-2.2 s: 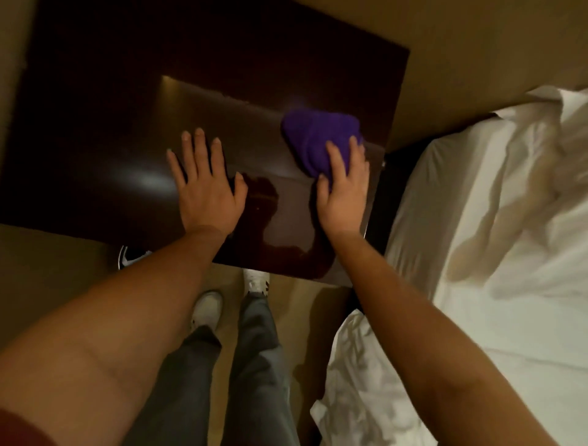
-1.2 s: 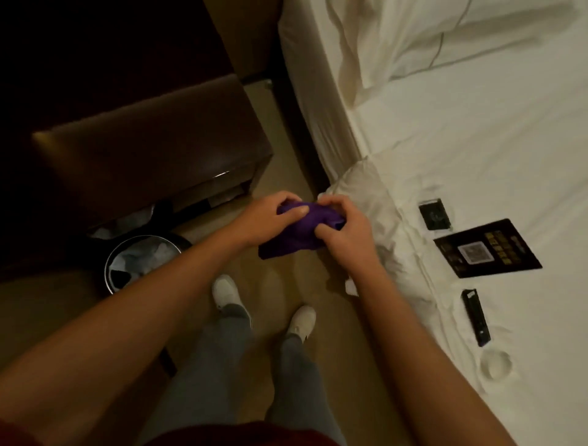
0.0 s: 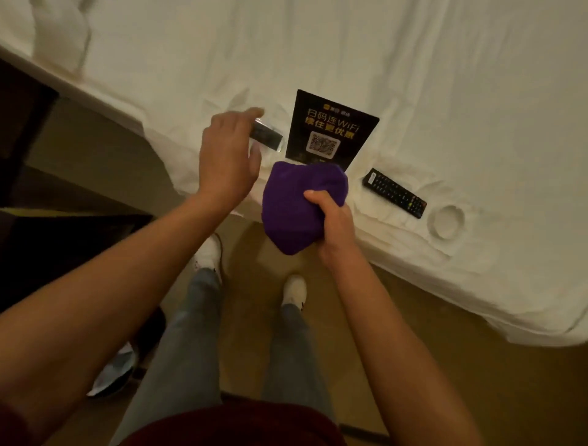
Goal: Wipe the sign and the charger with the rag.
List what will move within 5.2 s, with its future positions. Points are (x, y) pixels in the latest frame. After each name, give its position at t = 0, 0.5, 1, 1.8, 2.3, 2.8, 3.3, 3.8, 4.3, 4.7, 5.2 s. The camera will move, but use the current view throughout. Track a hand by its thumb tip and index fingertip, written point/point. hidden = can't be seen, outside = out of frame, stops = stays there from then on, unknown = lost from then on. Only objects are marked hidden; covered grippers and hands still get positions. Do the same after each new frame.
purple rag: (301, 204) (303, 208) (306, 200) (264, 207) (288, 161) (286, 203) (276, 164) (266, 221) (288, 159) (263, 224) (262, 197)
small black card in clear acrylic holder: (264, 134) (274, 142) (252, 173) (267, 140) (254, 162) (242, 181) (242, 176) (251, 165) (263, 155) (260, 155) (266, 146)
left hand: (256, 142)/(256, 111) (276, 143)/(274, 127) (264, 136)/(274, 145) (255, 105)/(281, 142) (271, 130)/(281, 144) (244, 130)/(265, 159) (260, 130)/(252, 145) (238, 128)/(267, 149) (258, 136)/(283, 150) (253, 128)/(277, 145) (255, 127)/(273, 135)
right hand: (302, 195)/(305, 185) (314, 195)/(308, 192) (319, 183)/(320, 173) (257, 190)/(274, 177) (290, 144)/(302, 138) (303, 167)/(314, 157) (261, 152)/(285, 139) (260, 194)/(278, 177) (283, 130)/(303, 122) (275, 196)/(287, 186) (254, 172)/(271, 159)

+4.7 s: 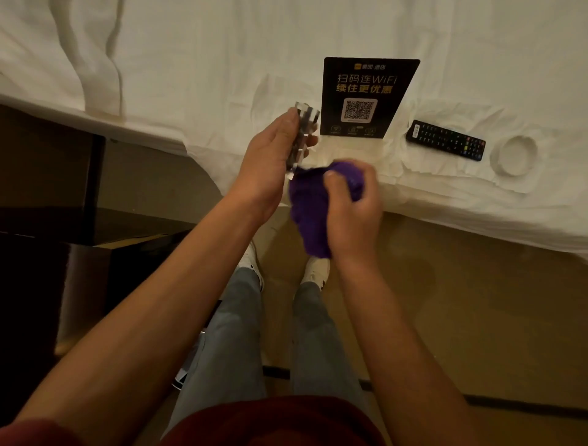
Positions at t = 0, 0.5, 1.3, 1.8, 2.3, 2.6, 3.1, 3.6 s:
purple rag: (322, 204) (314, 178) (312, 125) (318, 226) (361, 203) (376, 213) (494, 93) (402, 158)
small black card in clear acrylic holder: (301, 138) (303, 128) (286, 176) (258, 119) (283, 130) (260, 123) stops
black WiFi QR code sign: (367, 97) (367, 97) (367, 97) (367, 97) (367, 97) (375, 93) (451, 120) (434, 133)
left hand: (290, 112)/(317, 123) (291, 111)/(309, 114) (284, 122)/(288, 145) (256, 102)/(267, 107) (283, 125)/(287, 120) (345, 118)/(340, 89) (404, 110)/(415, 108) (376, 129)/(405, 146)
right hand: (327, 174)/(336, 161) (301, 156)/(314, 138) (288, 127)/(309, 106) (307, 210)/(316, 195) (356, 182)/(363, 169) (375, 188)/(383, 175) (512, 64)/(543, 38) (376, 176)/(392, 140)

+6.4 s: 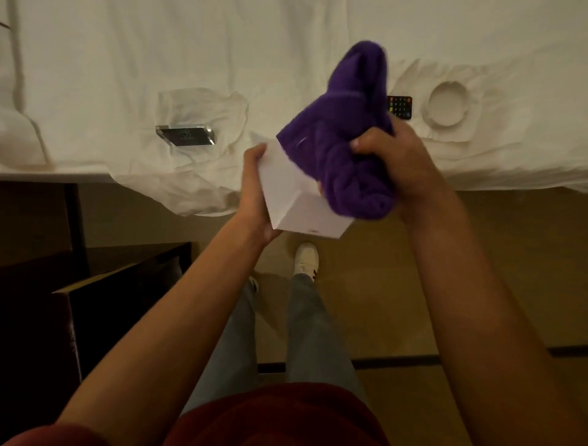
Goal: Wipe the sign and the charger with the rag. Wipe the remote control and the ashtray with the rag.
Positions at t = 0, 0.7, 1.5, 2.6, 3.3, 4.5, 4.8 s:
purple rag: (347, 138) (369, 138) (351, 162) (363, 180) (372, 156) (486, 125) (498, 113)
black WiFi QR code sign: (296, 189) (290, 143) (263, 123) (301, 99) (253, 104) (257, 102) (257, 102)
black remote control: (397, 108) (397, 108) (397, 108) (397, 108) (397, 108) (371, 110) (381, 99)
left hand: (272, 152)/(301, 157) (270, 141)/(278, 134) (256, 132)/(264, 118) (270, 103)/(267, 81) (229, 106)/(231, 81) (375, 119)/(382, 92) (386, 108)/(385, 83)
right hand: (348, 148)/(339, 125) (370, 138)/(379, 114) (342, 143)/(342, 144) (343, 144)/(334, 157) (365, 126)/(364, 139) (481, 99)/(476, 89) (492, 89)/(498, 75)

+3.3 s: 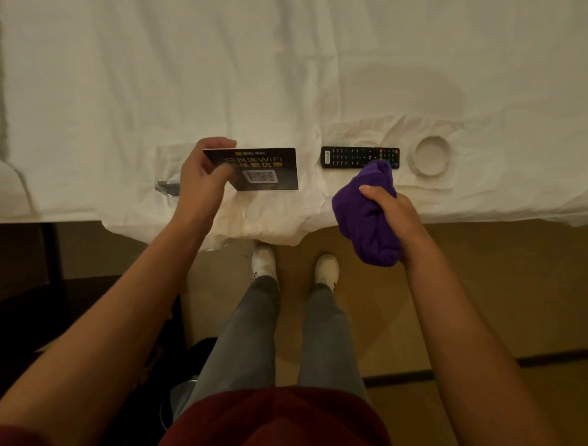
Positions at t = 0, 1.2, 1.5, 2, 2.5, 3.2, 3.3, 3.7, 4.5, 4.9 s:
purple rag: (367, 214) (469, 186) (479, 178) (459, 127) (458, 222) (446, 226) (471, 203) (441, 148) (435, 238) (463, 230)
black WiFi QR code sign: (255, 169) (240, 170) stops
black remote control: (360, 157) (354, 161) (362, 152) (425, 92) (364, 140) (364, 144) (366, 162) (386, 173) (347, 170) (365, 150)
left hand: (233, 172)/(235, 149) (367, 169)/(372, 144) (377, 161)/(376, 137) (443, 119)/(448, 125) (383, 130)/(396, 135) (398, 129)/(398, 140) (408, 149)/(397, 152) (423, 138)/(434, 152) (343, 130)/(376, 125) (424, 126)/(399, 151)
right hand: (361, 188)/(359, 196) (464, 165)/(459, 152) (473, 158)/(478, 144) (479, 91)/(470, 82) (439, 186)/(445, 170) (439, 207)/(434, 182) (464, 186)/(471, 165) (447, 128)/(455, 101) (425, 225)/(421, 200) (458, 217)/(453, 195)

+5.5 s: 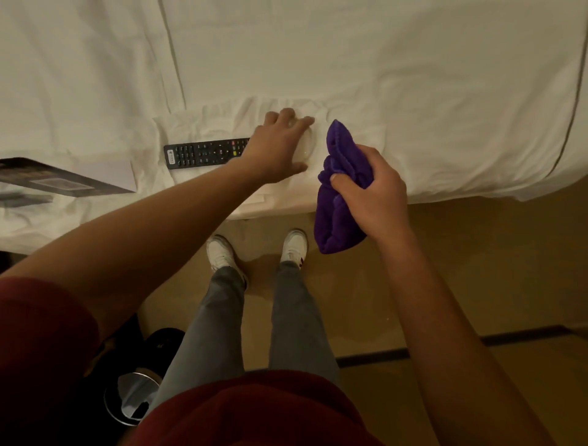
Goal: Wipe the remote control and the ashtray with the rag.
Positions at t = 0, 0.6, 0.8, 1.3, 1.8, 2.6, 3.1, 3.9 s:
purple rag: (341, 190) (361, 125) (305, 89) (289, 124) (316, 121) (365, 159) (391, 166) (363, 116)
round white ashtray: (301, 140) (309, 108) (274, 93) (239, 111) (256, 116) (357, 109) (355, 70) (315, 168)
left hand: (304, 169)/(308, 118) (308, 109)/(302, 71) (277, 73)/(301, 76) (220, 72)/(255, 81) (252, 80)/(275, 101) (347, 86)/(347, 95) (319, 45)/(332, 43) (292, 112)/(311, 131)
right hand: (334, 174)/(343, 148) (358, 108)/(368, 80) (299, 66)/(316, 32) (275, 101)/(297, 68) (304, 87)/(293, 86) (367, 111)/(350, 124) (380, 122)/(376, 138) (364, 67)/(359, 71)

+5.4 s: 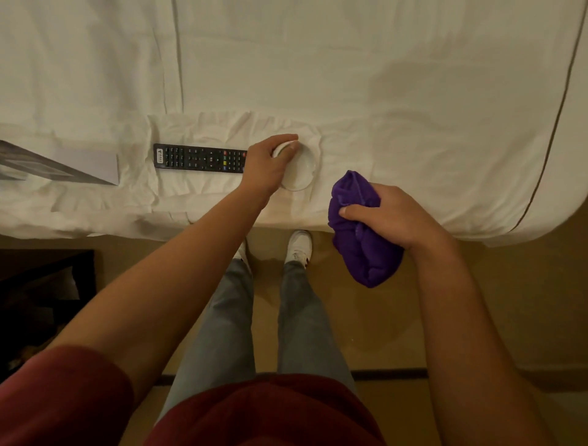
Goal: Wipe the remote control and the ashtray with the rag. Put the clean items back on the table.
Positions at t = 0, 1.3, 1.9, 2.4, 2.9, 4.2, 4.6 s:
purple rag: (363, 230) (209, 150) (92, 184) outside outside outside outside
round white ashtray: (294, 166) hidden hidden (272, 175) (272, 175) hidden hidden
left hand: (293, 145)/(294, 139) (195, 141)/(197, 134) (46, 173)/(68, 165) outside outside outside outside
right hand: (341, 209)/(347, 209) (208, 142)/(250, 105) (57, 167)/(131, 147) outside outside outside outside

